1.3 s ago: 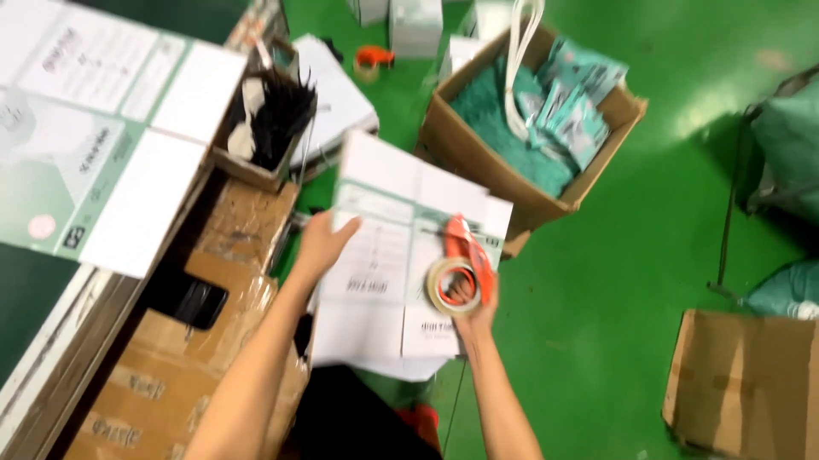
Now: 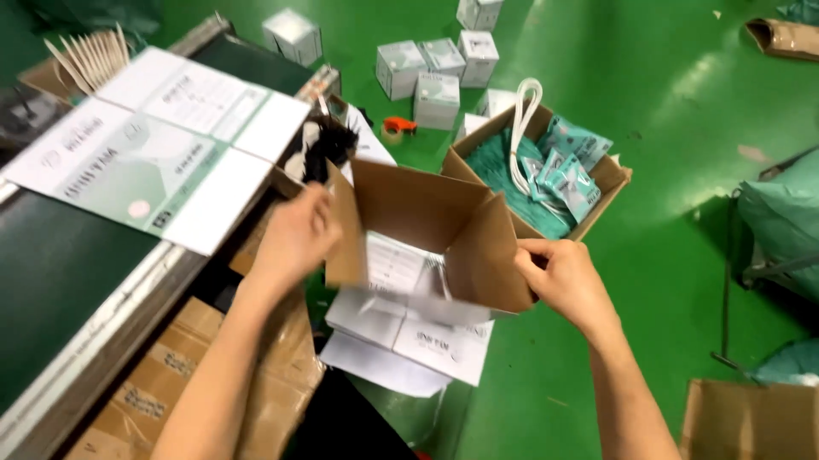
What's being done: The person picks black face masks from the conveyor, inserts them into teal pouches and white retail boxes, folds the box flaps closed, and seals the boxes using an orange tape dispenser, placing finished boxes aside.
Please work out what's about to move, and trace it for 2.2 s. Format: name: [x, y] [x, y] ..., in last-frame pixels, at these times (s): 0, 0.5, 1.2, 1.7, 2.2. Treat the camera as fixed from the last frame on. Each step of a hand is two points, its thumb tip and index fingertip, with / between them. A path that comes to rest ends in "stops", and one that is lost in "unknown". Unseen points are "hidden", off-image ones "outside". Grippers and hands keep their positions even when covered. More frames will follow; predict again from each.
white cardboard retail box: [429, 243] [393, 223] [386, 229] [381, 238] [353, 271]
orange tape dispenser: hidden hidden [475, 243] [459, 215] [394, 240]
left hand: [346, 228]/[345, 210] [341, 258]/[350, 244] [332, 249]/[339, 219] [364, 246]/[362, 220] [299, 240]/[306, 248]
right hand: [510, 253]/[504, 259] [434, 218]/[460, 166] [486, 244]/[487, 246] [488, 189]/[472, 192] [409, 219]/[417, 225]

